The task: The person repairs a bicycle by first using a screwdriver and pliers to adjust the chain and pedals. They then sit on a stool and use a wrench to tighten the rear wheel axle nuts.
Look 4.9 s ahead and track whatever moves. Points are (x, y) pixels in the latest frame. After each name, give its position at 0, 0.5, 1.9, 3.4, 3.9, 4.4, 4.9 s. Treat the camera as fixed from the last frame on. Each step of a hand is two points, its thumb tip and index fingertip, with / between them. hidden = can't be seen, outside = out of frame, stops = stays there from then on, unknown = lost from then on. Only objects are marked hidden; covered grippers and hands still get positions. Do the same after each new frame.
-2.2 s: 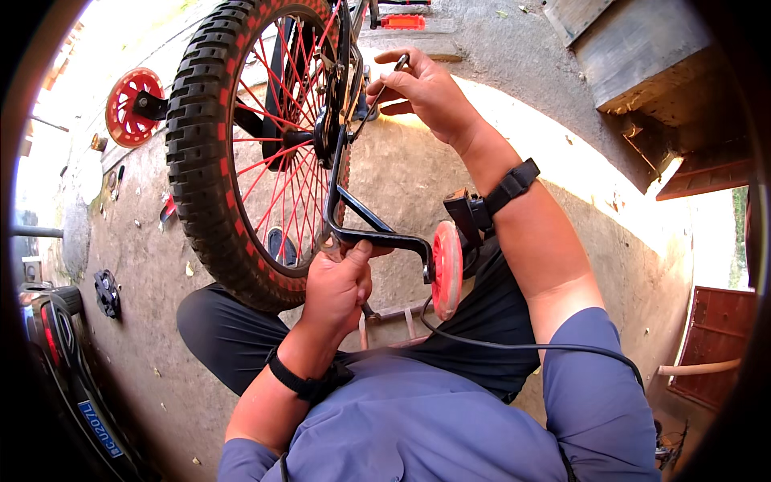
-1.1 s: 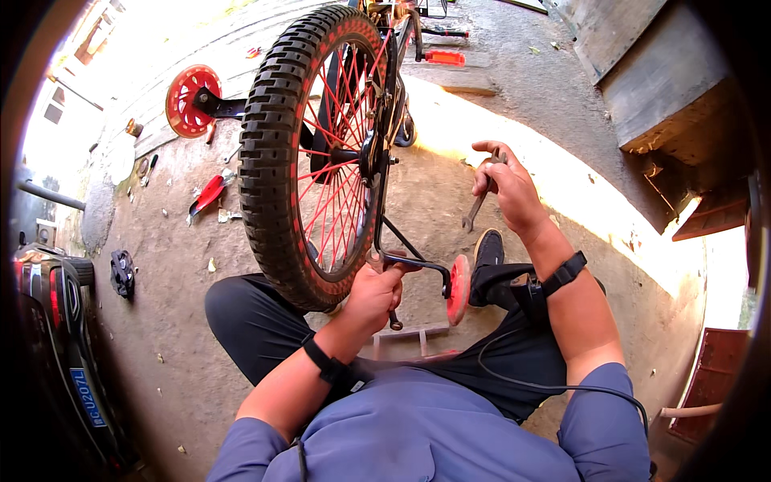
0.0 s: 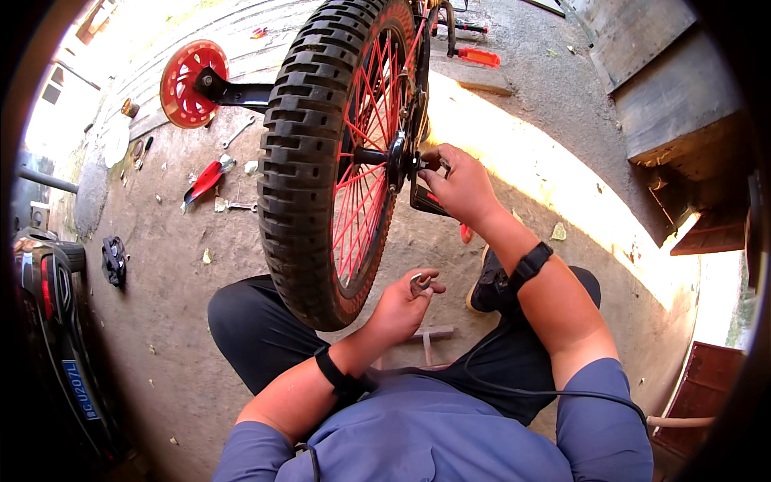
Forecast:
small dark open-end wrench: (447, 172) (453, 192) (454, 199) (456, 197) (451, 200) (454, 196) (458, 202)
silver combination wrench: (419, 287) (421, 286) (418, 286) (416, 277) (433, 263) (428, 230) (429, 230)
left hand: (431, 289)/(437, 275) (431, 290)/(438, 273) (427, 290)/(433, 275) (427, 280)/(429, 265) (432, 227)/(428, 229) (420, 193)/(424, 203) (426, 190)/(424, 195)

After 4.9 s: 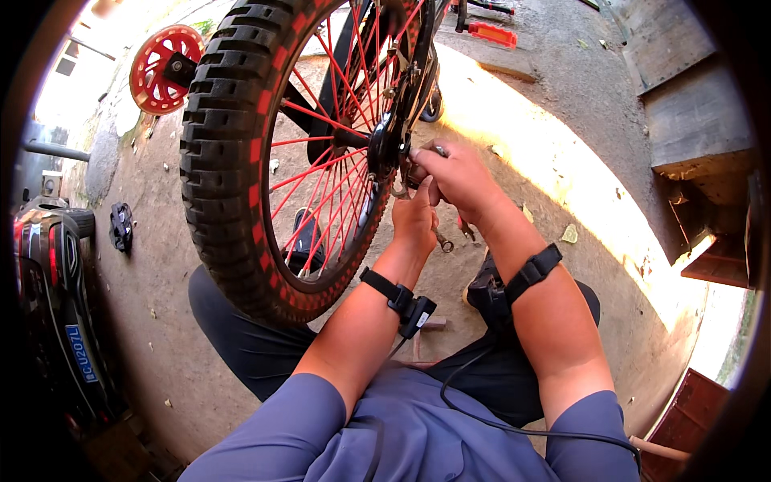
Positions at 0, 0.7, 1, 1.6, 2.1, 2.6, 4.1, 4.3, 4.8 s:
small dark open-end wrench: (454, 195) (448, 197) (452, 198) (453, 199) (461, 205) (467, 318) (463, 322) (459, 326) (465, 321)
red training wheel with black bracket: (436, 199) (438, 200) (440, 200) (440, 200) (440, 200) (457, 201) stops
right hand: (413, 153)/(414, 161) (415, 147)/(411, 157) (413, 150)/(412, 158) (410, 150)/(412, 156) (421, 157)/(426, 161) (425, 307)/(421, 298) (416, 294)/(422, 300) (407, 304)/(419, 310) (416, 304)/(419, 305)

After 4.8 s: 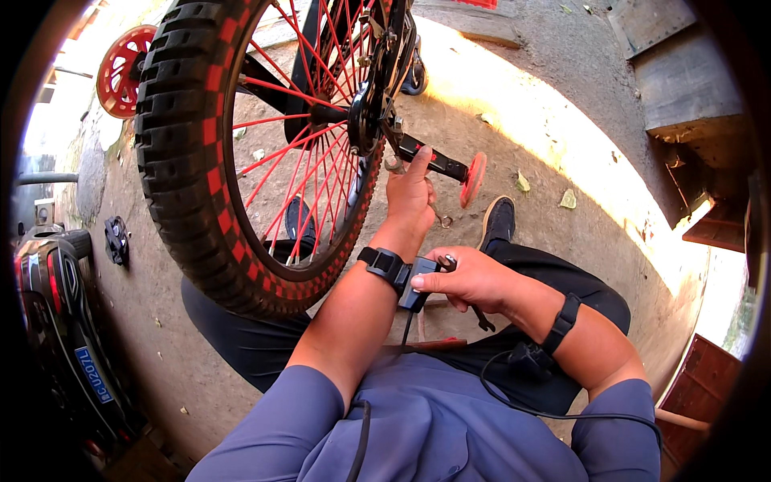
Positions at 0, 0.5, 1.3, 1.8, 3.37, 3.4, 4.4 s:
small dark open-end wrench: (467, 295) (461, 303) (473, 294) (495, 217) (426, 145) (427, 144) (425, 138)
silver combination wrench: (420, 194) (421, 195) (423, 195) (423, 197) (416, 202) (415, 202) (454, 310)
red training wheel with black bracket: (448, 167) (450, 169) (454, 169) (446, 166) (435, 178) (434, 178) (432, 170)
left hand: (427, 149)/(415, 162) (428, 149)/(419, 163) (429, 151)/(421, 162) (425, 150)/(424, 163) (424, 158)/(420, 167) (425, 159)/(420, 168) (488, 244)/(484, 277)
right hand: (415, 282)/(419, 282) (405, 283)/(412, 273) (422, 275)/(421, 264) (479, 181)/(463, 189) (407, 151)/(413, 147) stops

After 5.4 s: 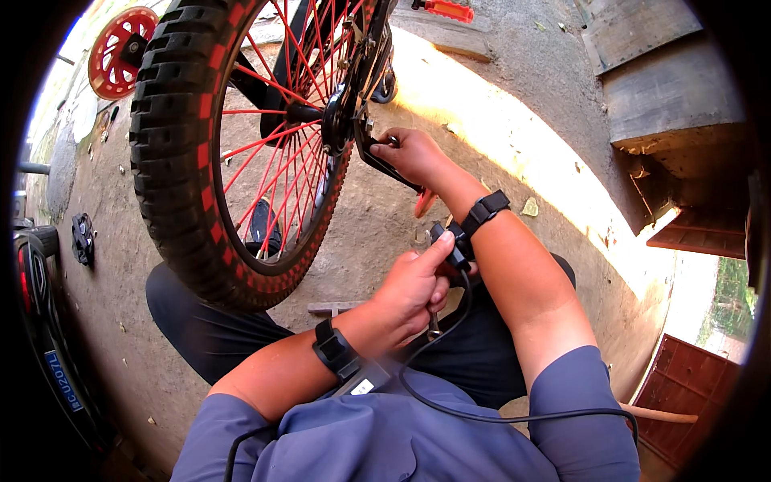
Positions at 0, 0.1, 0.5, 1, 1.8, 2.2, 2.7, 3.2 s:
small dark open-end wrench: (394, 143) (394, 142) (393, 141) (392, 141) (393, 148) (392, 155) (415, 164) (415, 161)
silver combination wrench: (432, 307) (429, 308) (409, 290) (380, 237) (381, 206) (379, 207) (386, 206) (387, 206)
left hand: (447, 235)/(464, 263) (447, 234)/(464, 264) (410, 218)/(436, 245) (390, 192)/(374, 193) (387, 171)/(378, 165) (394, 164)/(383, 163) stops
right hand: (372, 149)/(380, 148) (373, 149)/(380, 148) (373, 148)/(380, 146) (374, 151)/(381, 148) (370, 158)/(378, 149) (373, 161)/(378, 148) (371, 123)/(375, 131) (370, 117)/(374, 123)

